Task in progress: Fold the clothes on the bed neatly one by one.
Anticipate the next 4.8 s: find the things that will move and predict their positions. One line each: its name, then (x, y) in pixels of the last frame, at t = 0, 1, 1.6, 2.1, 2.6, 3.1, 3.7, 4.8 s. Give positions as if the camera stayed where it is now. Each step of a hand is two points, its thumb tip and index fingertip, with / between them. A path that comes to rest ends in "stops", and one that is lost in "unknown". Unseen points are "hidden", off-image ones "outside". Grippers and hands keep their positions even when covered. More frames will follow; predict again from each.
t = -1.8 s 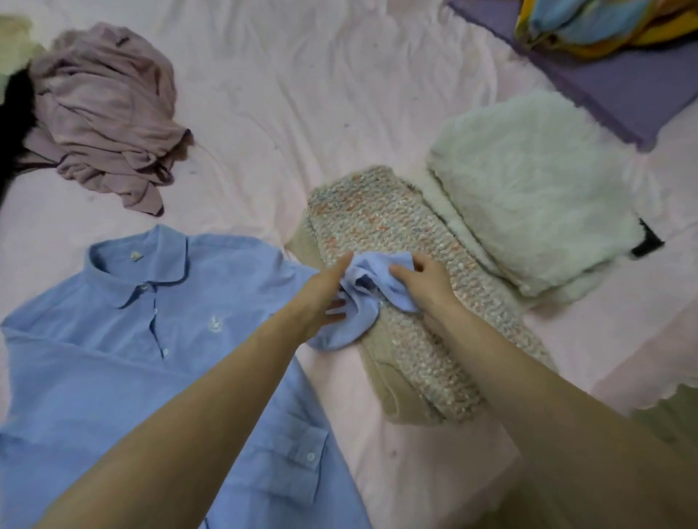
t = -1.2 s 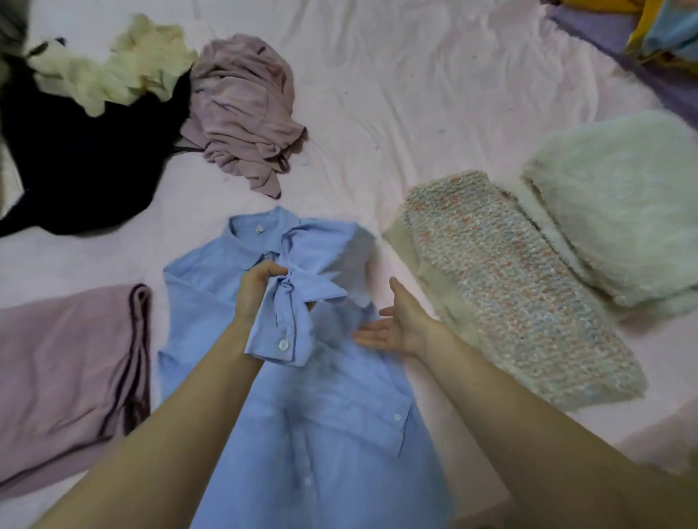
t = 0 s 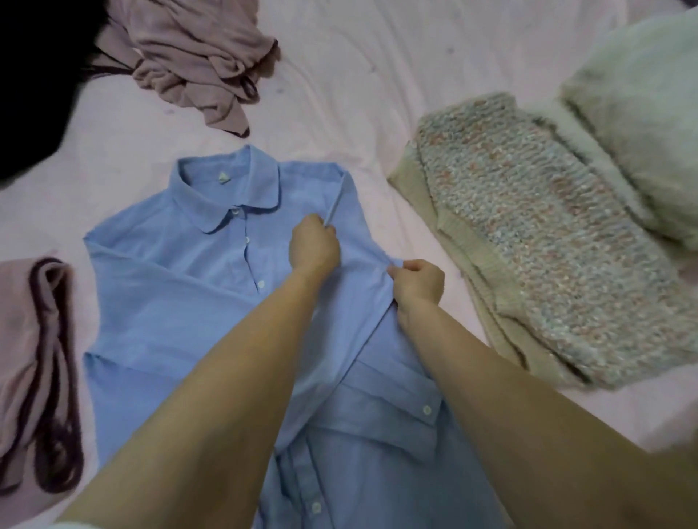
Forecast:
light blue button-up shirt: (311, 376) (302, 370) (275, 379) (274, 383) (291, 385) (302, 390) (301, 368) (276, 421)
left hand: (327, 226)/(323, 237) (314, 245)/(304, 218) (223, 441)/(205, 475) (171, 458)/(152, 456) (308, 313)/(302, 277) (329, 325)/(294, 279) (296, 380)/(273, 327) outside
right hand: (389, 268)/(392, 266) (386, 280)/(374, 248) (340, 388)/(326, 341) (331, 396)/(306, 349) (329, 269)/(333, 231) (331, 239)/(339, 200) (344, 346)/(347, 302) outside/(418, 502)

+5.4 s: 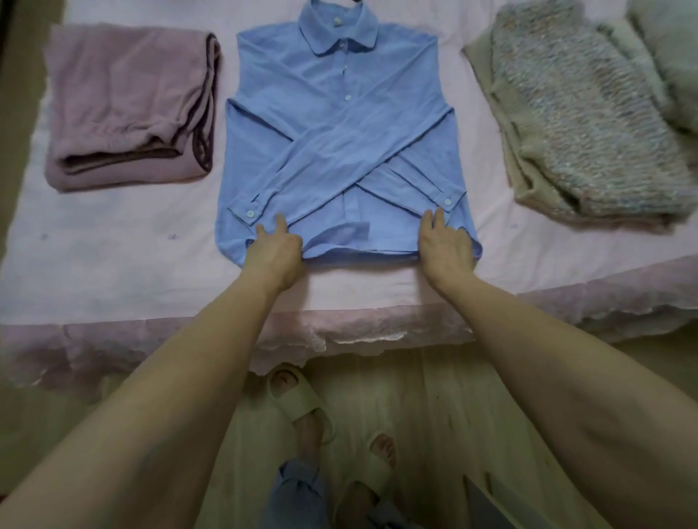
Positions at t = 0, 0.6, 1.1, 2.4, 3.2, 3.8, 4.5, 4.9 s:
light blue button-up shirt: (347, 147) (347, 150) (363, 231) (349, 165) (354, 148) (353, 160) outside (348, 133)
left hand: (296, 258)/(289, 250) (277, 236)/(282, 239) (268, 345)/(278, 341) (280, 108)/(283, 107) (316, 47)/(310, 32) (334, 104)/(315, 95) outside (312, 204)/(326, 193)
right hand: (438, 235)/(434, 207) (428, 227)/(419, 233) (458, 315)/(444, 316) (416, 111)/(408, 118) (400, 77)/(395, 77) (376, 108)/(381, 102) outside (411, 205)/(405, 207)

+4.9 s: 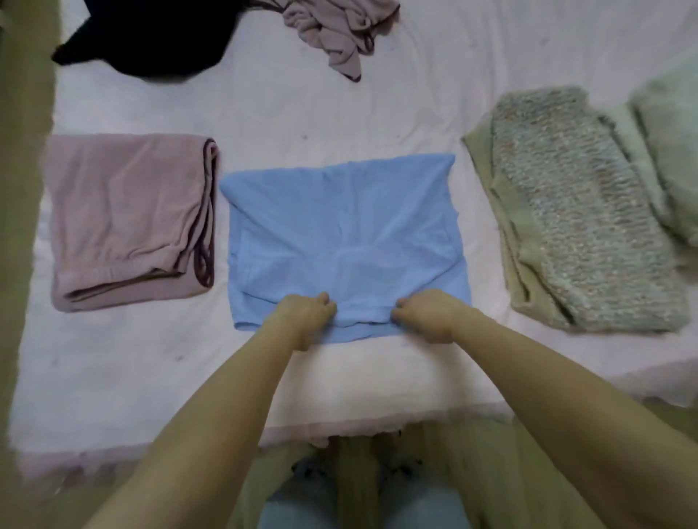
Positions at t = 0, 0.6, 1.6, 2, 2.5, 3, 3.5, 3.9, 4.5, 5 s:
light blue button-up shirt: (347, 245) (347, 249) (356, 255) (338, 253) (339, 252) (350, 238) (365, 237) (394, 253) (407, 243) (396, 237)
left hand: (313, 325)/(326, 306) (339, 247)/(328, 253) (372, 195)/(354, 163) (310, 197)/(288, 172) (259, 220)/(229, 225) (271, 233)/(262, 209) (321, 224)/(317, 189) (427, 219)/(423, 178) (414, 183)/(414, 149) (351, 176)/(323, 188)
right hand: (409, 321)/(404, 316) (388, 232)/(396, 240) (370, 190)/(372, 160) (344, 199)/(357, 172) (318, 191)/(332, 171) (331, 258)/(340, 243) (365, 233)/(345, 243) (424, 249)/(421, 238) (455, 248)/(466, 256) (439, 197)/(442, 204)

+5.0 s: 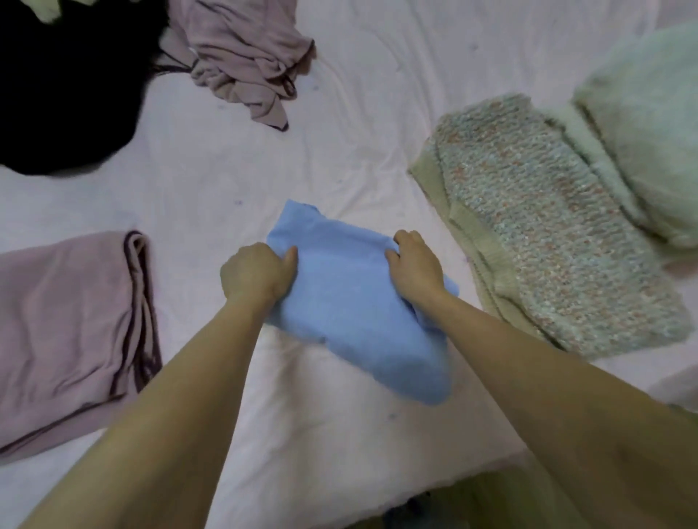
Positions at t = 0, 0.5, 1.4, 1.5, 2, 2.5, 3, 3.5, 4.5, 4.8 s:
light blue button-up shirt: (354, 300) (340, 281) (345, 290) (344, 292) (348, 287) (629, 116) (667, 147) (648, 147) (667, 134) (667, 134)
left hand: (290, 245)/(264, 261) (234, 320)/(233, 330) (260, 263)/(247, 275) (259, 264)/(254, 286) (261, 269)/(252, 281) (640, 22)/(629, 33) outside outside (481, 101)/(458, 92) (269, 189)/(254, 175)
right hand: (392, 247)/(397, 253) (340, 378)/(322, 330) (372, 287)/(415, 270) (383, 279)/(433, 272) (391, 288)/(407, 295) outside outside outside (572, 119)/(563, 121) (351, 169)/(353, 165)

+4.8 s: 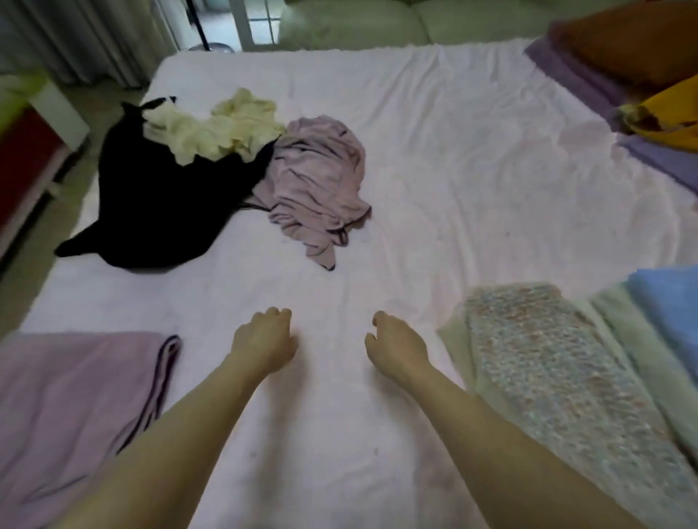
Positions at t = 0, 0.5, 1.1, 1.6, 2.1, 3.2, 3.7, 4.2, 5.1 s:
pink pajama top with mountain print: (314, 183) (319, 172) (319, 183) (280, 209) (248, 299) (280, 414) (289, 380) (213, 354) (186, 523)
left hand: (297, 330)/(288, 313) (263, 335)/(249, 286) (264, 332)/(251, 285) (208, 454)/(242, 367) unknown
right hand: (374, 329)/(377, 323) (299, 266)/(307, 244) (299, 292)/(301, 284) (210, 451)/(187, 473) unknown

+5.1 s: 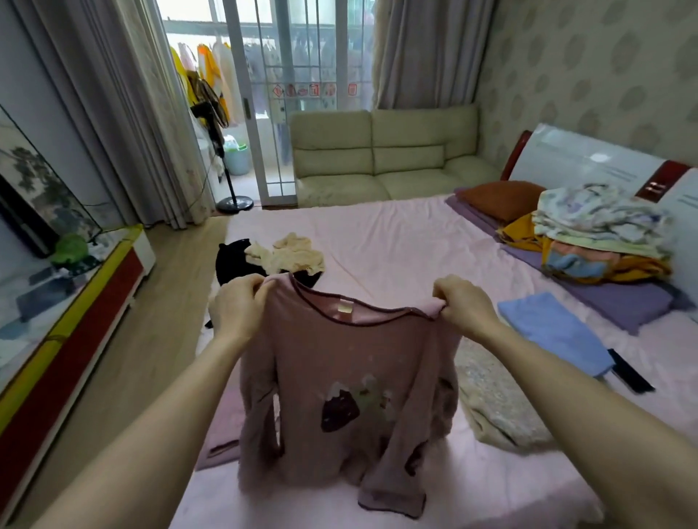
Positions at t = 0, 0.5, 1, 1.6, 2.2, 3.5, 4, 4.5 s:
pink pajama top with mountain print: (349, 387) (381, 416) (404, 421) (426, 410) (399, 407) (353, 393) (351, 390) (358, 395)
left hand: (272, 277)/(269, 288) (277, 311)/(283, 313) (303, 319)/(299, 320) (296, 229)/(283, 226) (322, 297)/(320, 298) (335, 352)/(315, 327) (335, 344)/(310, 332) (395, 373)/(386, 360)
right hand: (447, 307)/(437, 300) (441, 353)/(471, 341) (479, 295)/(487, 313) (477, 234)/(496, 249) (448, 267)/(453, 263) (371, 335)/(374, 324) (377, 336)/(383, 323) (413, 384)/(418, 386)

